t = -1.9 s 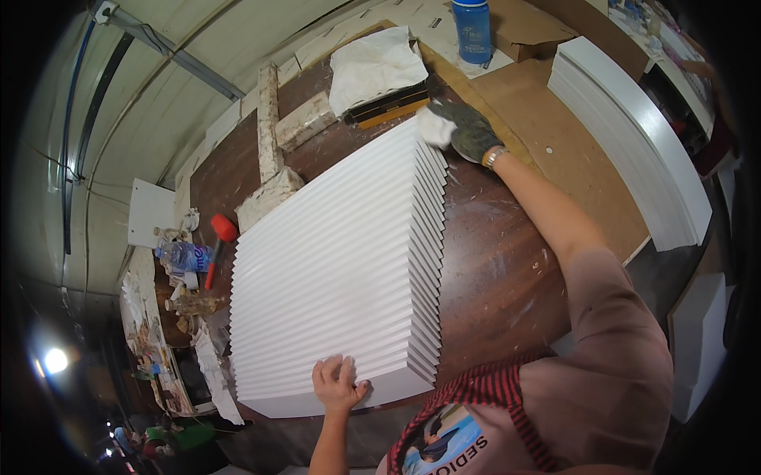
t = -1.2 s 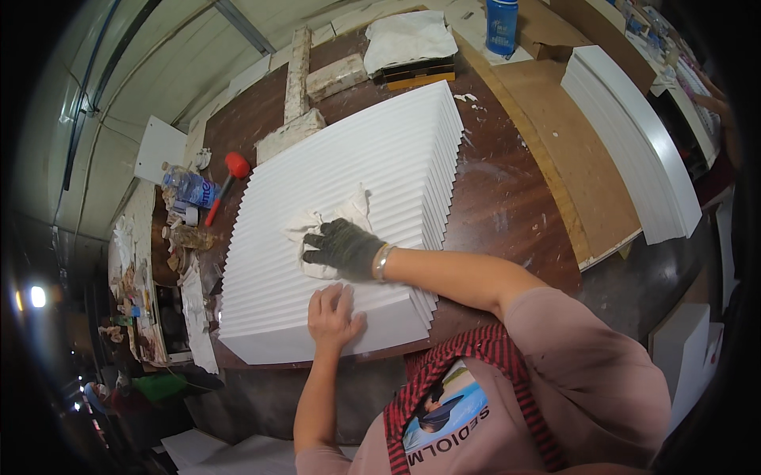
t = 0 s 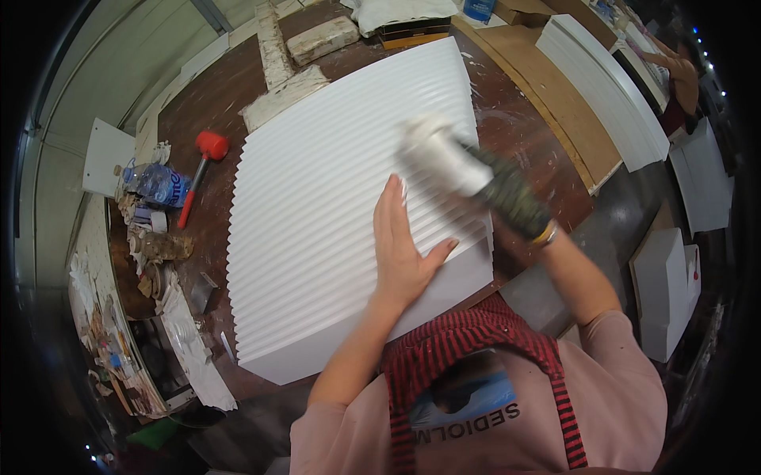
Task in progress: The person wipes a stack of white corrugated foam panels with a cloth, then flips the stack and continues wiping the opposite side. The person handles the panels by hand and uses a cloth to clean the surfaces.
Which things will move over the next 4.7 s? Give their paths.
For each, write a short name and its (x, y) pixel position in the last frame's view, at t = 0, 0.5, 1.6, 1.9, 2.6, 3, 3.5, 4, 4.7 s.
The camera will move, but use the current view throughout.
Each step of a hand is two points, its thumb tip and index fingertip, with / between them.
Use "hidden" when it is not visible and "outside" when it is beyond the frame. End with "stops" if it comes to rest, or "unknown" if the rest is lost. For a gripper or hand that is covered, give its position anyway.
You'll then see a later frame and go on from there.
white cloth: (438, 154) (377, 166) (291, 150) (388, 66) (271, 152) (347, 116) (298, 154) (331, 229) (230, 288)
left hand: (435, 236)/(407, 193) (383, 206)/(391, 184) (290, 115)/(280, 104) (412, 86)/(405, 67) (270, 151)/(282, 141) (330, 118)/(342, 99) (308, 169)/(314, 153) (321, 227)/(333, 203) (234, 292)/(236, 275)
right hand: (462, 188)/(451, 143) (445, 229)/(458, 186) (447, 225)/(457, 192) (445, 231)/(452, 199) (445, 227)/(453, 196) (446, 227)/(454, 195) (447, 226)/(456, 194) (448, 224)/(456, 193) (454, 220)/(457, 190)

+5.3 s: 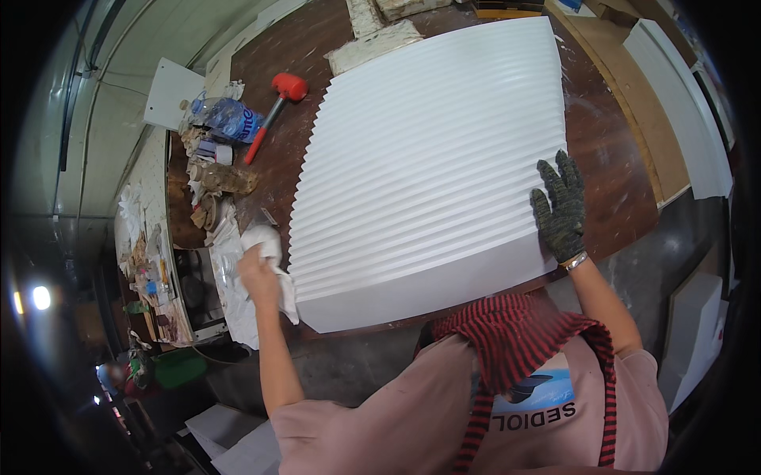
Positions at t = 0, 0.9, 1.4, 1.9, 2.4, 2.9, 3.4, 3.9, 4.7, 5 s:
white cloth: (270, 259) (374, 171) (401, 150) (420, 144) (552, 87) (271, 212) (519, 53) (364, 83) (609, 193) (562, 187)
left hand: (268, 259)/(264, 243) (399, 181)/(394, 157) (435, 176)/(449, 160) (451, 151)/(452, 141) (571, 120)/(576, 109) (260, 194)/(260, 186) (544, 61)/(540, 55) (351, 77)/(363, 74) (520, 255)/(538, 204) (498, 262)/(512, 213)

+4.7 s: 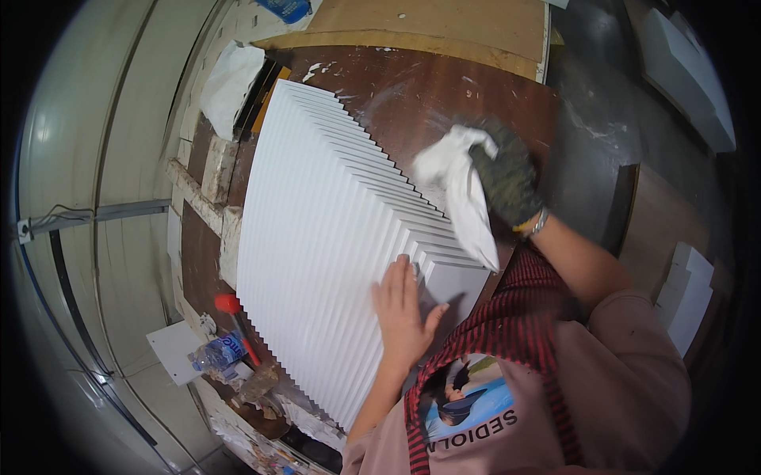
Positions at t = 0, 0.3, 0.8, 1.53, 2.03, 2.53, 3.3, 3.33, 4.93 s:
white cloth: (457, 180) (418, 221) (449, 194) (376, 137) (348, 169) (277, 286) (322, 303) (319, 304) (331, 395)
stack of white panels: (345, 243) (345, 243) (345, 243) (345, 243) (345, 243) (353, 246) (391, 277) (390, 277) (412, 269)
left hand: (441, 302)/(410, 261) (443, 307)/(410, 273) (443, 307)/(409, 273) (445, 318)/(416, 295) (423, 294)/(354, 282) (247, 298)/(235, 286) (282, 292)/(280, 288) (285, 294)/(282, 289) (342, 409)/(340, 397)
right hand: (452, 155)/(443, 138) (403, 247)/(389, 215) (446, 232)/(428, 217) (371, 190)/(345, 173) (356, 235)/(316, 202) (300, 99)/(285, 91) (365, 134)/(333, 124) (369, 136)/(337, 128) (418, 89)/(408, 76)

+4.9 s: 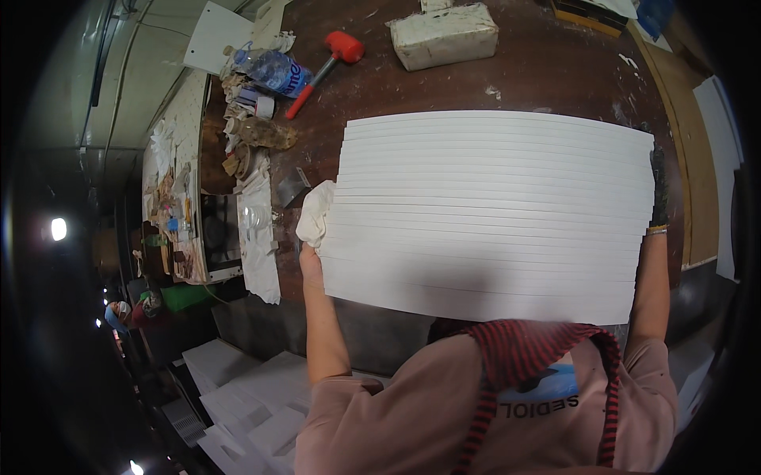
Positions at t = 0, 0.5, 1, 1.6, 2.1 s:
white cloth: (316, 214) (312, 184) (330, 142) (436, 119) (495, 94)
stack of white panels: (487, 214) (498, 212) (496, 214) (497, 214) (503, 205)
left hand: (309, 235)/(319, 224) (305, 189)/(320, 178) (333, 156)/(345, 150) (439, 150)/(430, 116) (493, 134)/(512, 109)
right hand: (644, 163)/(648, 149) (642, 161)/(643, 145) (635, 169)/(636, 154) (633, 159)/(627, 144) (631, 152)/(625, 135)

